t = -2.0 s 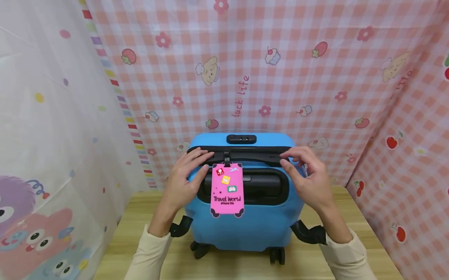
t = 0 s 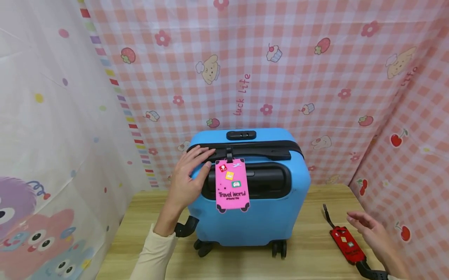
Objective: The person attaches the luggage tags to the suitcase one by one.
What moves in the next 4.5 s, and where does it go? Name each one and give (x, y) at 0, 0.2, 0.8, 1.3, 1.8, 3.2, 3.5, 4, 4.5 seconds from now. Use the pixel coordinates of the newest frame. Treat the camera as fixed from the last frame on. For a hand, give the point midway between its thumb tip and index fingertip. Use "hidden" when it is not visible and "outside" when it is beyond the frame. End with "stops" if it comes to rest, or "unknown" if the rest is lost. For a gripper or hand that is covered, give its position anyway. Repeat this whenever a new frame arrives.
right hand: (340, 211) (339, 213) (338, 221) (338, 224) (340, 225) (334, 228) (331, 231) (330, 233) unknown

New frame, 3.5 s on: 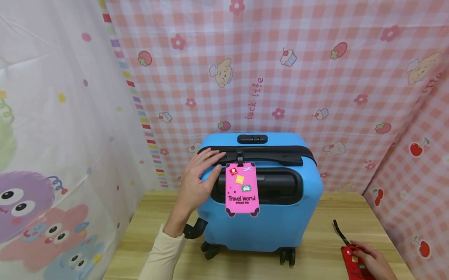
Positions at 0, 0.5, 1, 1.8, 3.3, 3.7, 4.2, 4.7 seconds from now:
red luggage tag: (357, 264) (358, 265) (355, 265) (352, 264) (339, 232) (338, 226) (341, 220) (341, 211)

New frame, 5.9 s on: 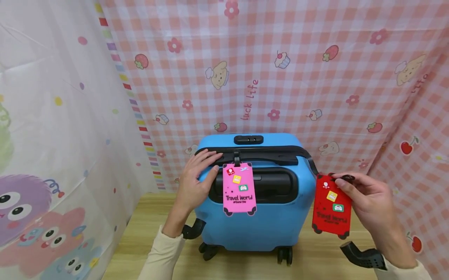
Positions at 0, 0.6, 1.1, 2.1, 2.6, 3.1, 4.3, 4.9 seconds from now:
red luggage tag: (333, 206) (319, 215) (312, 220) (283, 198) (283, 188) (284, 192) (282, 199) (283, 200)
right hand: (329, 177) (313, 183) (303, 187) (278, 168) (273, 160) (273, 163) (273, 169) (273, 170)

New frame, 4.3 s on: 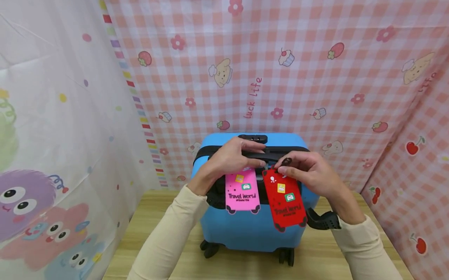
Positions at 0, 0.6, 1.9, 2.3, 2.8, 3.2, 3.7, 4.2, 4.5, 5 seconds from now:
red luggage tag: (284, 198) (286, 199) (281, 207) (280, 202) (277, 194) (277, 188) (269, 183) stops
left hand: (263, 154) (263, 153) (265, 152) (262, 147) (258, 140) (260, 144) (261, 142) (260, 144) (262, 146) (262, 147)
right hand: (276, 168) (276, 169) (274, 176) (271, 172) (265, 168) (266, 164) (266, 153) (267, 143) (268, 145) (264, 146)

